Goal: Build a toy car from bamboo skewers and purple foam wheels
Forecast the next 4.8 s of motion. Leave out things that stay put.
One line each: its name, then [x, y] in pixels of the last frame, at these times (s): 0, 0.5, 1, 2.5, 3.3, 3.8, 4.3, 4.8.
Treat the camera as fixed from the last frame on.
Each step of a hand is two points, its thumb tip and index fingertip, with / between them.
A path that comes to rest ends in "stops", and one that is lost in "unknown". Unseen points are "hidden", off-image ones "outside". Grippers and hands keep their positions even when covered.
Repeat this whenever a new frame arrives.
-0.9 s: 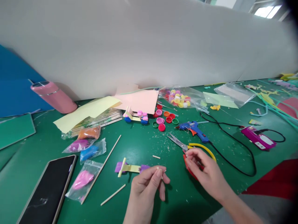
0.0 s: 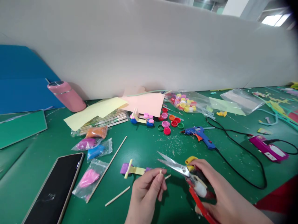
scissors with red and yellow handles: [192, 179] [192, 185] [193, 187] [194, 189] [195, 190] [197, 192] [196, 193] [193, 184]
short bamboo skewer piece: [161, 172] [161, 174] hidden hidden hidden hidden [162, 183] hidden
left hand: [164, 173]/[167, 175] [162, 176]/[165, 175] [164, 177]/[167, 177] [164, 184]/[169, 187] [164, 182]/[169, 187] [165, 183]/[172, 188] [164, 184]/[172, 187] [165, 181]/[167, 191]
right hand: [197, 199]/[190, 167] [204, 209]/[191, 169] [201, 213]/[190, 171] [190, 197]/[194, 193] [197, 210]/[196, 189] [200, 214]/[197, 191] [196, 217]/[198, 192] [191, 204]/[195, 188]

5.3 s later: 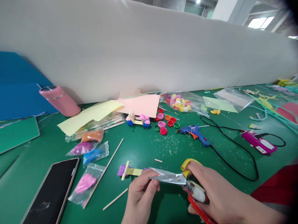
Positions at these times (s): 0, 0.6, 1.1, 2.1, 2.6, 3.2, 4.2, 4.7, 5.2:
scissors with red and yellow handles: [189, 185] [191, 188] [188, 182] [191, 186] [192, 160] [190, 156] stops
short bamboo skewer piece: hidden hidden [163, 179] [166, 181] [167, 182] hidden [156, 194] [159, 181] [157, 165]
short bamboo skewer piece: hidden hidden hidden hidden [165, 177] [165, 177] [164, 175] [163, 191] [159, 170]
left hand: [159, 179]/[162, 185] [159, 183]/[165, 187] [161, 180]/[164, 189] [160, 177]/[164, 183] [169, 183]/[171, 187] [185, 204]/[187, 216] [156, 185]/[156, 192] [158, 188]/[160, 183] [158, 168]/[157, 168]
right hand: [191, 204]/[191, 184] [193, 214]/[193, 188] [185, 193]/[190, 185] [191, 203]/[195, 188] [191, 168]/[192, 162] [179, 171]/[173, 165] [167, 174]/[166, 178] [166, 191]/[168, 194] [160, 169]/[162, 166]

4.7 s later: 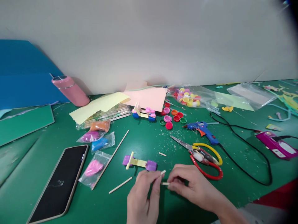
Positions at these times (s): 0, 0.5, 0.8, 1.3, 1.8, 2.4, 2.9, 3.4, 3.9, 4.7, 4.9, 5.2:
blue hot glue gun: [201, 129] [201, 129] [201, 129] [201, 129] [201, 129] [201, 129] [201, 129] [201, 128] [206, 123] [192, 153] [193, 152] [194, 152]
short bamboo skewer piece: [162, 174] [161, 158] [160, 159] [161, 159] [162, 160] [163, 159] [155, 155] [156, 155] [155, 155] [148, 153] stops
short bamboo skewer piece: [166, 184] [163, 163] [161, 162] [161, 160] [164, 159] [165, 158] [165, 166] [165, 173] stops
left hand: [161, 180]/[164, 176] [162, 161]/[161, 161] [161, 159]/[160, 159] [166, 161]/[164, 158] [166, 161]/[167, 169] [166, 160]/[169, 165] [158, 159]/[161, 157] [157, 157]/[158, 162] [157, 159]/[157, 162] [147, 156]/[152, 160] [148, 156]/[151, 158] [148, 155]/[150, 161]
right hand: [169, 184]/[171, 187] [164, 162]/[167, 159] [162, 159]/[164, 153] [162, 156]/[165, 158] [161, 154]/[163, 158] [162, 149]/[163, 156] [165, 168]/[167, 174] [202, 138]/[202, 133] [208, 132]/[208, 129] [192, 169]/[188, 165] [192, 169]/[187, 164] [195, 168]/[189, 166]

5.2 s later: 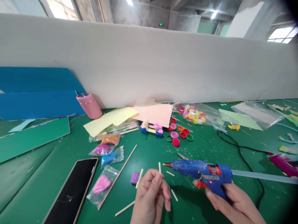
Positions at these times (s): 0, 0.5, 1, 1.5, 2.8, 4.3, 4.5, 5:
blue hot glue gun: [206, 172] [207, 174] [208, 174] [209, 177] [210, 175] [212, 177] [212, 180] [213, 183]
short bamboo skewer piece: [160, 169] [162, 169] [163, 170] stops
left hand: [161, 173]/[162, 179] [162, 174]/[164, 183] [164, 176]/[164, 184] stops
right hand: [208, 191]/[202, 189] [209, 193]/[198, 177] [210, 194]/[199, 181] [210, 195]/[199, 183] [212, 195]/[202, 186] [214, 197]/[206, 188] [215, 200]/[206, 192] [216, 202]/[207, 196]

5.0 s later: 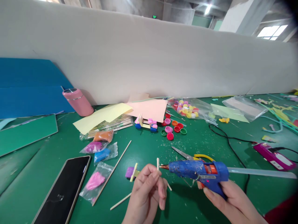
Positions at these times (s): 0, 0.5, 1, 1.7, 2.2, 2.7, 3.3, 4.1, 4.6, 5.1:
blue hot glue gun: [202, 171] [202, 173] [201, 173] [209, 142] [204, 145] stops
short bamboo skewer piece: [169, 186] [169, 186] [169, 186] [169, 186] [169, 186] [170, 175] [172, 163] [166, 166] stops
left hand: [157, 169]/[158, 178] [158, 169]/[158, 178] [158, 169]/[158, 179] [158, 168]/[158, 177] [154, 166]/[156, 173] [155, 166]/[157, 175] [160, 168]/[160, 178] [163, 171]/[163, 179] stops
right hand: [205, 189]/[197, 183] [205, 190]/[198, 186] [205, 192]/[197, 187] [210, 154]/[205, 152] [203, 153]/[206, 146] [171, 185]/[169, 191] [169, 163]/[171, 162] [165, 166]/[166, 163] stops

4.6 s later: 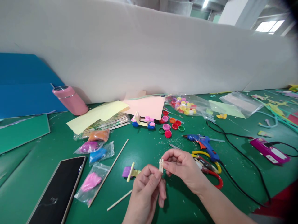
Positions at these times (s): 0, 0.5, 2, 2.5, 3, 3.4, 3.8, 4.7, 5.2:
right hand: [161, 165]/[163, 161] [161, 165]/[163, 162] [161, 168]/[165, 171] [163, 167]/[159, 167] [165, 167]/[160, 168] [165, 168]/[161, 171] [166, 169]/[163, 175] [166, 170]/[161, 171] [179, 156]/[176, 157]

